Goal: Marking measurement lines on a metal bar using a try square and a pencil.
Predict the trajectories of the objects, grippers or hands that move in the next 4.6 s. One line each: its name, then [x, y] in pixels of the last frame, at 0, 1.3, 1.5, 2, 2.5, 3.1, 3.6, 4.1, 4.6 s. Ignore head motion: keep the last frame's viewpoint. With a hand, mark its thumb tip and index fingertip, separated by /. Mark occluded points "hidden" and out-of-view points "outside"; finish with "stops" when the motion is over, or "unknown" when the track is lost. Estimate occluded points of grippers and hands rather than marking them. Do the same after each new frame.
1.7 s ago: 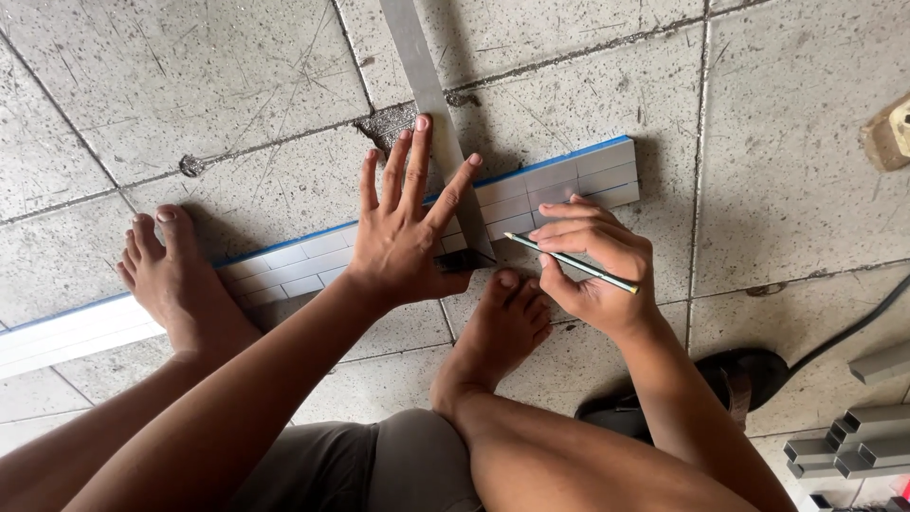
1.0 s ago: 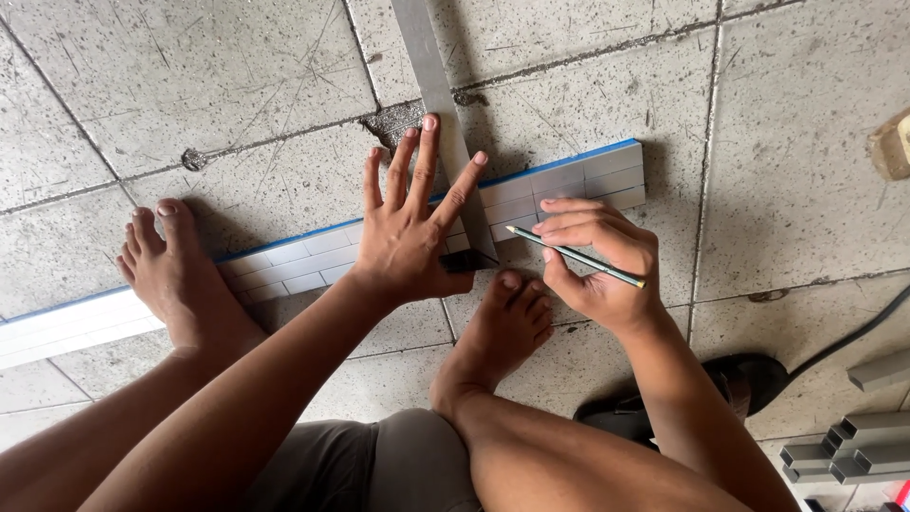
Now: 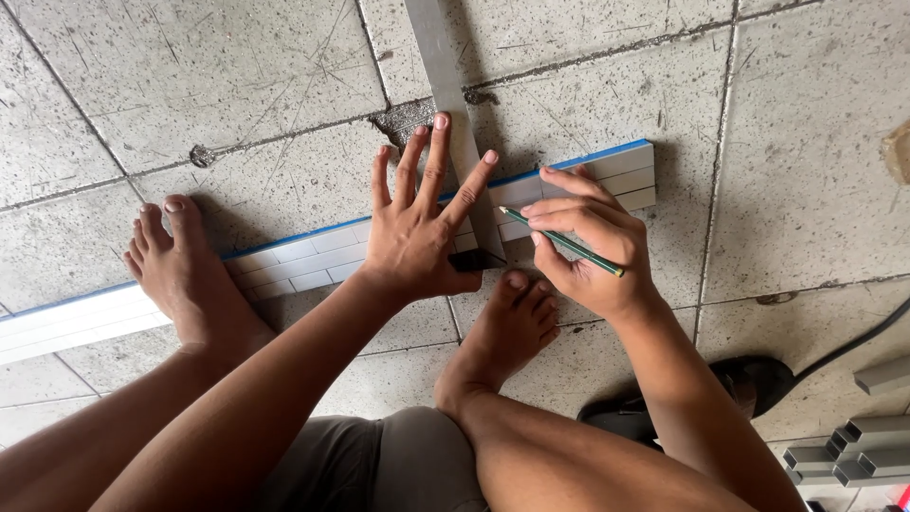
metal try square: [459, 139] [462, 140] [462, 140] [457, 141] [402, 153] stops
green pencil: [562, 240] [555, 241] [551, 249] [574, 308] [548, 283] [532, 280] [528, 278] [521, 277] [493, 261]
left hand: [467, 267]/[493, 155] [474, 271]/[494, 154] [468, 270]/[495, 155] [461, 275]/[487, 155] [420, 287]/[432, 171] [441, 280]/[430, 171] stops
right hand: [536, 232]/[536, 229] [530, 231]/[528, 230] [525, 234]/[525, 234] [549, 301]/[551, 292] [516, 279]/[520, 270] [503, 273]/[502, 265] [500, 271]/[501, 263] [492, 270]/[490, 261] [466, 254]/[463, 245]

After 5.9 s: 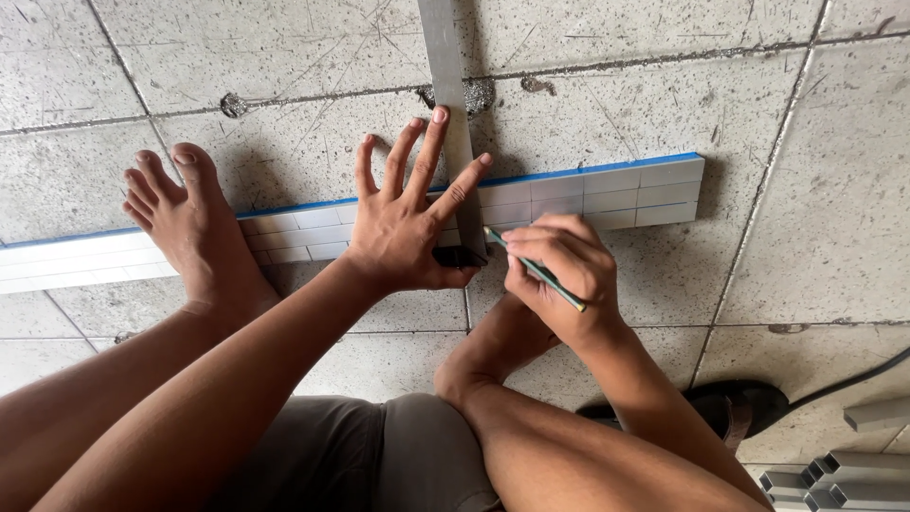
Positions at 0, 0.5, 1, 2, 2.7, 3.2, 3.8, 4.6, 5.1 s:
metal try square: [455, 135] [449, 133] [385, 144] [387, 143] [388, 143] [388, 143] [389, 143] [382, 143] [374, 131]
green pencil: [536, 269] [549, 306] [519, 289] [486, 273] [478, 266] [466, 252] [479, 296] [543, 214] [513, 207]
left hand: [471, 262]/[488, 156] [468, 268]/[479, 156] [423, 273]/[418, 167] [414, 276]/[421, 168] [414, 274]/[420, 168] [413, 278]/[422, 168] [419, 279]/[423, 168] [406, 273]/[413, 173] [400, 270]/[406, 177]
right hand: [510, 252]/[509, 248] [521, 295]/[524, 288] [492, 278]/[489, 270] [460, 264]/[456, 259] [454, 257]/[447, 250] [441, 243]/[437, 236] [447, 282]/[450, 284] [498, 233]/[510, 210] [484, 233]/[490, 211]

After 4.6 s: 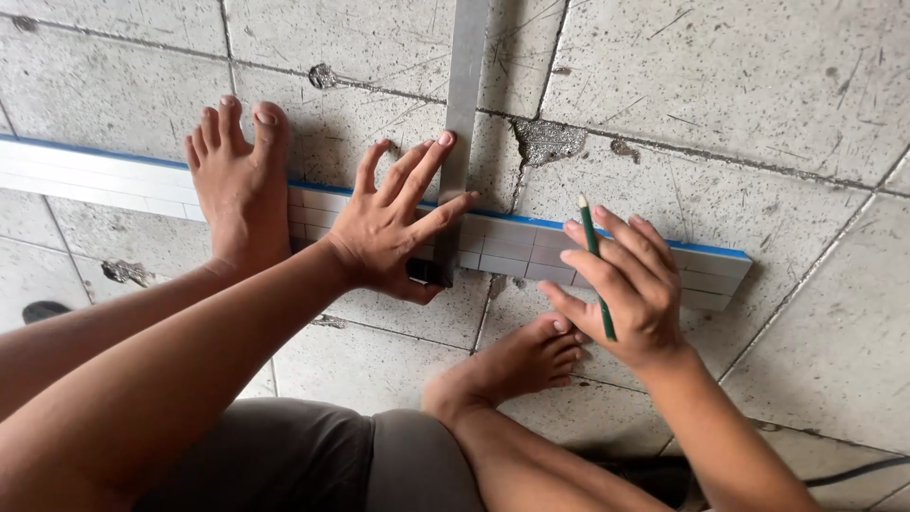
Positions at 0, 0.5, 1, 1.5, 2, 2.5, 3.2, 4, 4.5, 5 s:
metal try square: [456, 154] [451, 140] [429, 175] [428, 153] [419, 158] stops
green pencil: [597, 269] [568, 254] [574, 273] [550, 260] [470, 289] [465, 289] [461, 278] [457, 279] [456, 277] [457, 343]
left hand: [433, 282]/[475, 191] [427, 278]/[468, 192] [334, 313]/[439, 208] [410, 293]/[461, 183] [403, 291]/[429, 163] stops
right hand: [545, 273]/[566, 257] [532, 270]/[544, 250] [541, 292]/[550, 272] [515, 280]/[525, 261] [461, 287]/[456, 261] [450, 281]/[445, 259] [445, 271]/[442, 256] [442, 272]/[436, 257] [439, 270]/[435, 260] [437, 339]/[434, 331]

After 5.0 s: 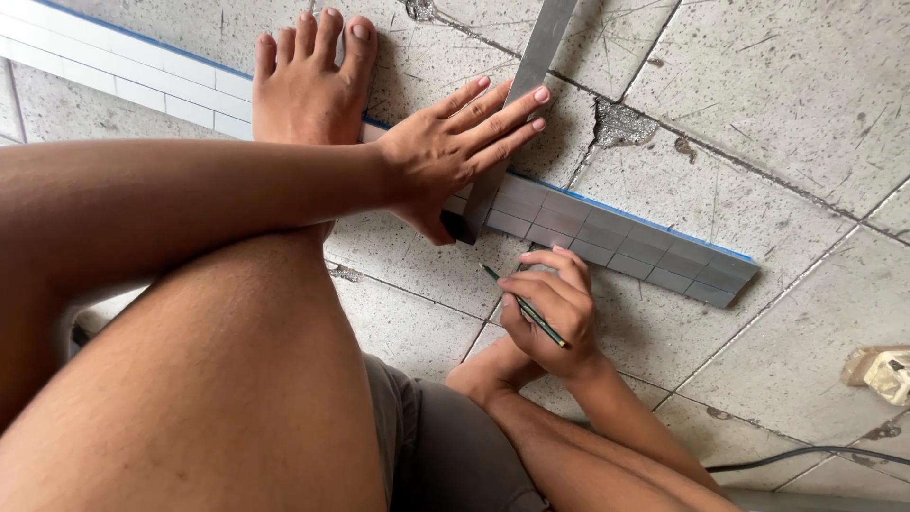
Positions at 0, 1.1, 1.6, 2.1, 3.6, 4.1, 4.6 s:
metal try square: [516, 114] [461, 98] [455, 96] [452, 95] [461, 96] [452, 86] [276, 169]
green pencil: [525, 306] [505, 246] [483, 223] [477, 221] [569, 225] [565, 224] [555, 222]
left hand: [453, 249]/[538, 122] [397, 236]/[483, 102] [397, 237]/[477, 103] [398, 240]/[475, 105] [397, 237]/[467, 123] [407, 219]/[463, 119] [338, 264]/[271, 98]
right hand: [504, 298]/[501, 289] [486, 238]/[482, 223] [465, 216]/[462, 199] [460, 216]/[454, 197] [532, 243]/[546, 209] [543, 247]/[543, 212] [530, 245]/[529, 208]

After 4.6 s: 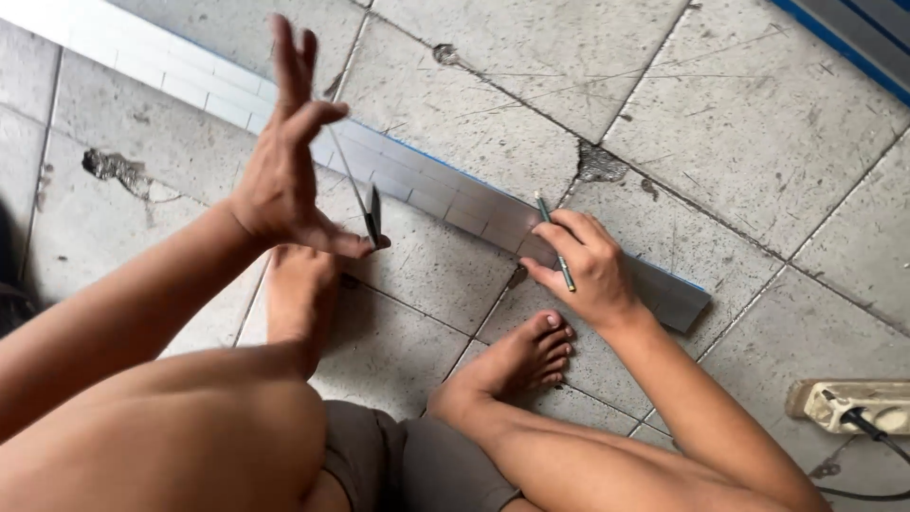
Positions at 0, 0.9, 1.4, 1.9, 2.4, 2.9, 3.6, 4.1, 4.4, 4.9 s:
metal try square: [346, 164] [564, 203] [247, 110] [162, 86] [391, 142] [422, 126] [424, 116] stops
green pencil: [555, 242] hidden outside [694, 54] [516, 208] [463, 238] [459, 220] [445, 214] stops

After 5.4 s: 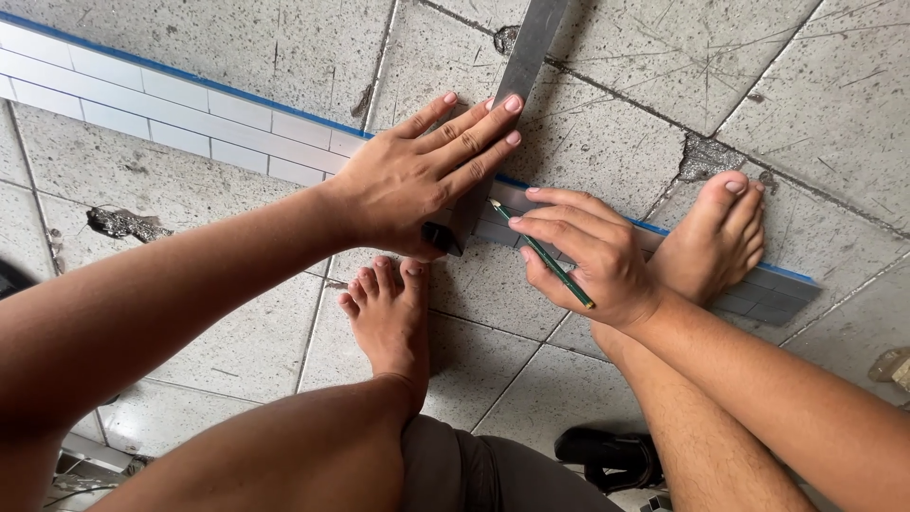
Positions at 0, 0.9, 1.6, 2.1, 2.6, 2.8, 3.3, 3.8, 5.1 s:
metal try square: [503, 118] [501, 118] [450, 110] [445, 112] [447, 109] [445, 109] [442, 102] [448, 109] [452, 113]
green pencil: [542, 253] [491, 311] [500, 265] [488, 257] [485, 252] [482, 252] [468, 307] [506, 265] [479, 263]
left hand: [444, 259]/[518, 138] [434, 252]/[517, 136] [399, 251]/[460, 133] [406, 254]/[458, 133] [399, 247]/[461, 131] [399, 250]/[458, 129] [403, 260]/[456, 126] [395, 265]/[457, 133] [390, 252]/[468, 138]
right hand: [532, 251]/[516, 224] [480, 307]/[463, 289] [488, 261]/[471, 240] [476, 255]/[460, 230] [475, 250]/[457, 226] [472, 246]/[454, 224] [444, 291]/[431, 278] [487, 258]/[471, 237] [466, 257]/[452, 235]

